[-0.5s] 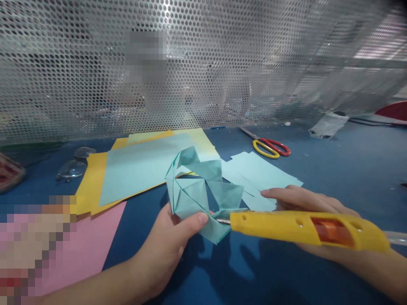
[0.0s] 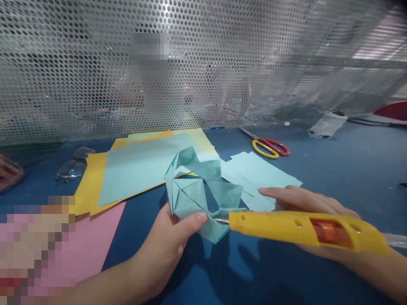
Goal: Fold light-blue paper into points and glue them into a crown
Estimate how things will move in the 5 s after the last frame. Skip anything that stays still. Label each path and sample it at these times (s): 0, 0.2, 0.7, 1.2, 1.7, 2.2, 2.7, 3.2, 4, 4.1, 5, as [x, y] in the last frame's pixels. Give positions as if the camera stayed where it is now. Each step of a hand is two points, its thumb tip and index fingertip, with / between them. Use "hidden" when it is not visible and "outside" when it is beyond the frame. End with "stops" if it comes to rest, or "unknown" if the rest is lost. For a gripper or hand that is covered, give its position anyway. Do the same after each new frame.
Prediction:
light-blue paper crown: [202, 195] [201, 195] [200, 195] [200, 194] [199, 194] [198, 193] [199, 193] [199, 192] [199, 192] [199, 192] [194, 190]
yellow hot glue gun: [306, 229] [308, 229] [315, 231] [304, 218] [293, 208] [292, 210] [293, 211] [292, 210] [291, 210] [291, 210] [311, 198]
left hand: [212, 207]/[206, 207] [211, 207]/[205, 206] [210, 206]/[206, 208] [210, 205]/[205, 208] [208, 206]/[205, 203] [210, 204]/[206, 201] [211, 205]/[206, 200] [210, 206]/[206, 201] [211, 206]/[206, 202] [211, 206]/[206, 202] [205, 201]/[207, 203]
right hand: [280, 214]/[256, 197] [281, 209]/[259, 193] [282, 207]/[259, 193] [278, 207]/[260, 194] [270, 209]/[254, 197] [268, 209]/[254, 196] [267, 208]/[253, 195] [266, 208]/[250, 194] [265, 209]/[249, 195] [265, 209]/[249, 194] [266, 199]/[263, 190]

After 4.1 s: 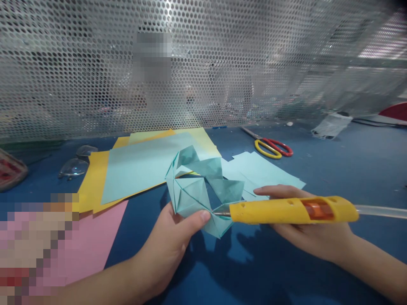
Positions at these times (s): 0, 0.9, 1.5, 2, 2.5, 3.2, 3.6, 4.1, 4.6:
yellow hot glue gun: [296, 211] [318, 198] [321, 182] [321, 183] [321, 183] [322, 206] [303, 216] [304, 211] [301, 213]
left hand: [216, 205]/[210, 202] [210, 200]/[211, 203] [224, 226]/[209, 205] [217, 215]/[207, 200] [219, 211]/[211, 208] [219, 209]/[215, 204] [224, 211]/[220, 202] [221, 213]/[215, 206] [222, 211]/[219, 200]
right hand: [269, 209]/[254, 194] [271, 199]/[268, 190] [271, 188]/[278, 194] [271, 189]/[277, 192] [269, 186]/[276, 191] [271, 203]/[269, 193] [269, 209]/[261, 196] [270, 206]/[263, 196] [268, 209]/[260, 196]

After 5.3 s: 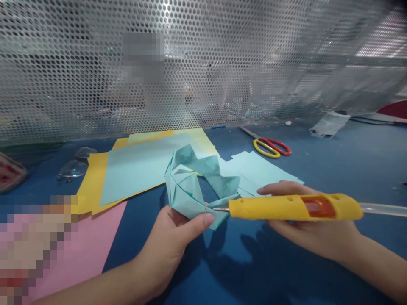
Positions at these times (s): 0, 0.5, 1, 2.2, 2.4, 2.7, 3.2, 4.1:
light-blue paper crown: [198, 188] [199, 189] [200, 189] [198, 188] [198, 188] [197, 189] [199, 193] [202, 199]
yellow hot glue gun: [297, 208] [294, 206] [293, 206] [305, 206] [304, 207] [303, 202] [298, 198] [291, 200]
left hand: [218, 211]/[214, 206] [220, 213]/[217, 200] [219, 212]/[216, 197] [213, 206]/[208, 202] [212, 206]/[208, 205] [214, 207]/[209, 205] [218, 214]/[209, 216] [220, 223]/[209, 218]
right hand: [268, 208]/[261, 196] [264, 207]/[259, 196] [268, 209]/[260, 199] [277, 208]/[270, 194] [284, 203]/[272, 193] [288, 198]/[277, 192] [285, 198]/[277, 190] [281, 198]/[273, 192]

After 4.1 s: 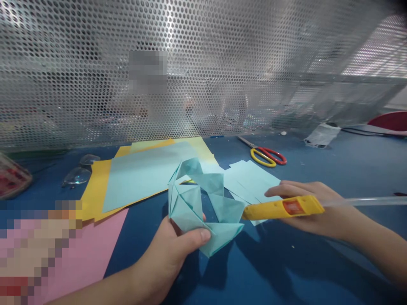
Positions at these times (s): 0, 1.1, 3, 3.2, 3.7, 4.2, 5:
yellow hot glue gun: [284, 208] [342, 187] [316, 231] [322, 223] [320, 200] [317, 198] [313, 235]
left hand: [217, 228]/[207, 223] [218, 222]/[208, 222] [220, 229]/[210, 229] [217, 228]/[210, 222] [211, 219]/[202, 222] [209, 230]/[201, 232] [212, 223]/[204, 225]
right hand: [275, 207]/[268, 200] [293, 184]/[298, 175] [269, 218]/[261, 207] [273, 212]/[271, 203] [272, 195]/[275, 191] [269, 195]/[274, 190] [270, 219]/[264, 211]

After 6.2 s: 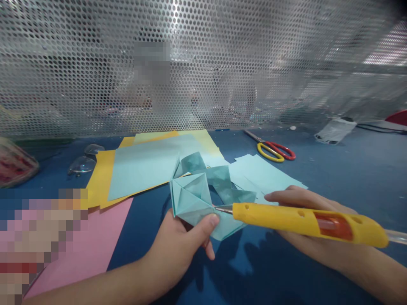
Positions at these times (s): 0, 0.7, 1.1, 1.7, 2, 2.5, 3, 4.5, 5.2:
light-blue paper crown: [207, 197] [207, 196] [206, 195] [205, 192] [201, 190] [201, 191] [204, 192] [209, 202] [207, 209]
yellow hot glue gun: [310, 222] [310, 220] [310, 217] [309, 212] [330, 202] [335, 199] [315, 177] [298, 160] [299, 159]
left hand: [220, 213]/[216, 216] [218, 210]/[213, 214] [216, 206]/[211, 211] [214, 206]/[213, 210] [210, 202]/[210, 209] [206, 202]/[206, 213] [212, 206]/[212, 215] [192, 173]/[196, 170] [239, 221]/[236, 186]
right hand: [275, 212]/[267, 202] [277, 210]/[268, 201] [280, 212]/[270, 200] [278, 212]/[273, 201] [284, 203]/[283, 192] [285, 199]/[286, 190] [277, 188]/[289, 196] [284, 159]/[286, 178] [284, 158]/[288, 179]

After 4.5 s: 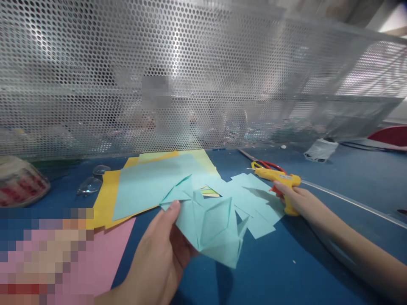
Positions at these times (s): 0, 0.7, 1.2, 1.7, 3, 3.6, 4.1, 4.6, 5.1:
light-blue paper crown: [205, 220] [202, 225] [205, 222] [214, 226] [209, 208] [204, 196] [206, 204] [209, 207] [213, 210]
yellow hot glue gun: [284, 182] [284, 181] [282, 181] [282, 182] [293, 227] [293, 225] [294, 226] [286, 224] [284, 234]
left hand: [191, 198]/[195, 193] [223, 234]/[222, 208] [208, 207]/[232, 211] [210, 212]/[210, 244] [212, 219]/[208, 217] [214, 227]/[204, 228] [198, 211]/[200, 208] [211, 228]/[203, 213] [223, 249]/[222, 243]
right hand: [272, 181]/[276, 198] [271, 181]/[278, 199] [271, 181]/[274, 198] [270, 182]/[272, 198] [275, 234]/[272, 232] [275, 232]/[286, 239] [279, 236]/[283, 239] [273, 234]/[283, 240] [264, 237]/[270, 233]

